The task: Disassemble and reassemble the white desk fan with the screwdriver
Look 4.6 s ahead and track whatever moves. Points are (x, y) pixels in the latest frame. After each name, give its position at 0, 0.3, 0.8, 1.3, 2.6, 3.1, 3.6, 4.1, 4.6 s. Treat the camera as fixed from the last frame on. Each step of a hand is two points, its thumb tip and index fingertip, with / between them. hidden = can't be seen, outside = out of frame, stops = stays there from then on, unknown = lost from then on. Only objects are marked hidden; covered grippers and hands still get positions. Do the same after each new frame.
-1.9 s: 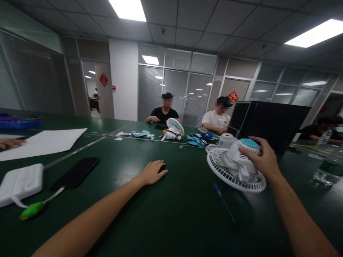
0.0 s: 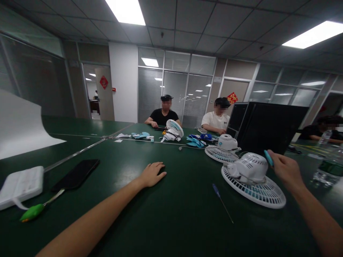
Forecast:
white desk fan: (252, 178) (252, 178) (252, 180) (251, 181) (239, 164) (214, 171) (182, 187) stops
left hand: (166, 172)/(165, 167) (166, 172)/(166, 167) (166, 172)/(166, 167) (166, 172)/(166, 167) (166, 173)/(166, 167) (165, 165)/(165, 162) (176, 158)/(178, 149) (190, 173)/(183, 155) (191, 174)/(182, 156)

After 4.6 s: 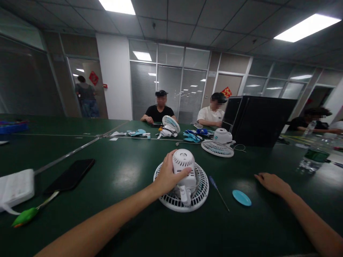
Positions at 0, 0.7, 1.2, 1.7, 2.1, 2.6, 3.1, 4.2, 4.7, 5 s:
blue-handled screwdriver: (219, 192) (219, 192) (219, 192) (219, 192) (219, 192) (219, 192) (219, 191) (192, 139) stops
left hand: (189, 168)/(180, 151) (190, 168)/(181, 151) (188, 169)/(184, 150) (188, 169)/(183, 149) (188, 170)/(183, 149) (189, 170)/(183, 148) (188, 170)/(186, 161) (188, 169)/(184, 158) stops
right hand: (252, 176)/(258, 182) (213, 160)/(215, 157) (174, 149)/(176, 152) (184, 151)/(182, 152) (183, 156)/(183, 159) (186, 159)/(185, 161) (210, 184)/(219, 187) (195, 131)/(193, 135) (192, 134)/(191, 138) (192, 134)/(190, 138)

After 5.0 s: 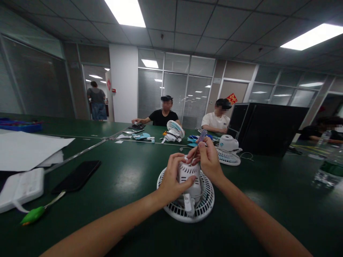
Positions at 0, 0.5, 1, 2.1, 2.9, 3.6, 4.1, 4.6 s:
white desk fan: (187, 190) (187, 190) (188, 189) (187, 181) stops
blue-handled screwdriver: (198, 146) (194, 148) (191, 145) (195, 138) (195, 144) stops
left hand: (193, 177)/(188, 163) (192, 177)/(187, 163) (193, 176)/(189, 158) (195, 154)/(194, 155) (193, 155)/(188, 161) stops
right hand: (198, 141)/(196, 144) (191, 142)/(193, 145) (189, 143)/(182, 129) (188, 132)/(186, 129) (191, 131)/(191, 130) (188, 133)/(190, 131) (190, 132)/(191, 128) (191, 133)/(189, 129)

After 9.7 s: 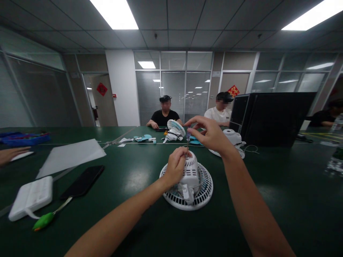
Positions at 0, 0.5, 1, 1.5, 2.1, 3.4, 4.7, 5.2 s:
round blue fan cap: hidden hidden hidden hidden (256, 206) (190, 151) (186, 155) (185, 154)
blue-handled screwdriver: (188, 142) (188, 142) (188, 142) (205, 124) (227, 190) (227, 184) stops
left hand: (185, 155)/(190, 159) (185, 155)/(187, 161) (186, 155)/(189, 158) (189, 158)/(188, 160) (192, 161)/(189, 161) (193, 163)/(183, 148) (191, 163)/(190, 147) (192, 163)/(188, 147)
right hand: (188, 130)/(185, 128) (186, 132)/(183, 128) (184, 132)/(185, 129) (206, 111)/(213, 112) (214, 176)/(218, 176) (189, 157)/(185, 150) (187, 152)/(186, 156) (187, 152)/(190, 155)

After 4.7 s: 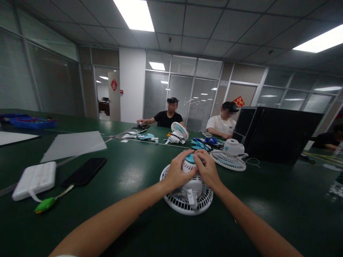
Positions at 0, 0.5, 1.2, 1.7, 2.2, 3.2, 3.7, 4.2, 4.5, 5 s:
left hand: (195, 167)/(195, 151) (195, 167)/(193, 151) (193, 158)/(194, 153) (192, 158)/(197, 153) (196, 158)/(202, 156) (199, 162)/(200, 158) (198, 161)/(196, 148) (194, 160)/(196, 148) (176, 161)/(178, 156) (167, 163)/(171, 163)
right hand: (192, 155)/(191, 159) (192, 156)/(194, 159) (189, 165)/(192, 160) (188, 173)/(193, 158) (187, 173)/(197, 155) (187, 174)/(199, 153) (188, 173)/(199, 154) (187, 170)/(197, 155) (193, 172)/(193, 157) (191, 175)/(195, 157)

